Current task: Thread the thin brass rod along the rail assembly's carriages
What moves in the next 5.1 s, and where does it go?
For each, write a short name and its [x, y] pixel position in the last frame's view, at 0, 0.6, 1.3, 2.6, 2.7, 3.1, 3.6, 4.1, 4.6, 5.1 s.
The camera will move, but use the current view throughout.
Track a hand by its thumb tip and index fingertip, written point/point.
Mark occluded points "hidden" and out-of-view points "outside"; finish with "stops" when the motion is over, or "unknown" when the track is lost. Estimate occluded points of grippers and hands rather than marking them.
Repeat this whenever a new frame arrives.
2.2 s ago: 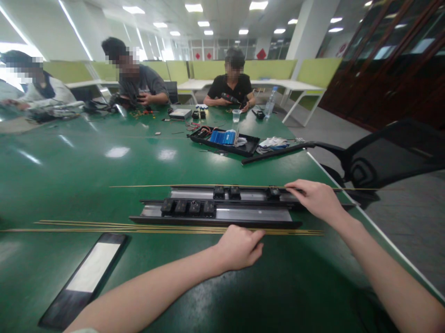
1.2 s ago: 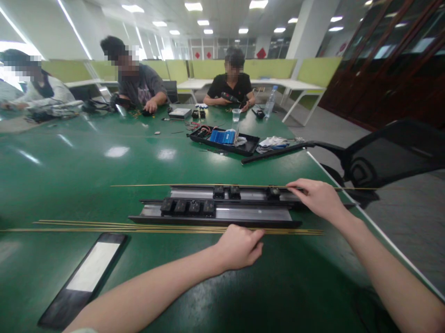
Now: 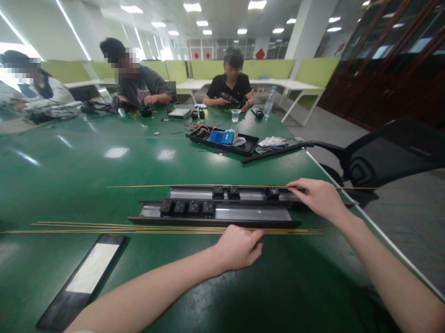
right hand: [291, 187]/[287, 187] [293, 187]/[288, 188] [296, 187]/[290, 188] [303, 187]/[299, 187] [303, 187]/[299, 187] [304, 187]/[299, 187] [306, 187]/[301, 187] [308, 187]/[305, 187] [311, 187]/[308, 187] [314, 188]/[313, 187]

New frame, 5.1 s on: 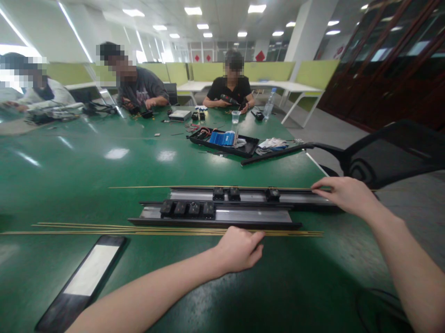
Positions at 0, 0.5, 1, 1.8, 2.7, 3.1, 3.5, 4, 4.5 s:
right hand: [315, 189]/[313, 189] [317, 189]/[316, 189] [320, 189]/[319, 189] [323, 190]/[324, 189] [329, 190]/[330, 189] [331, 190]/[332, 189] [335, 190]/[336, 189] [339, 189]/[340, 189] [341, 190]/[343, 189]

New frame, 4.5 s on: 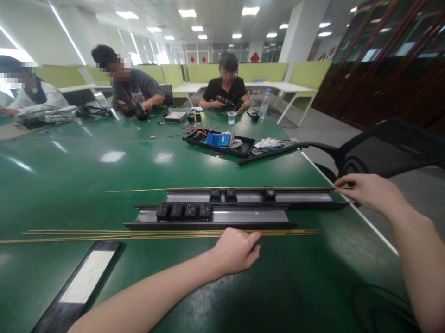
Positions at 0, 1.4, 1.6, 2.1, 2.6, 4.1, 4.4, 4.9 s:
right hand: [335, 188]/[338, 187] [344, 187]/[348, 187] [346, 186]/[350, 187] [349, 187]/[352, 188] [352, 187]/[355, 187] [357, 187]/[359, 188] stops

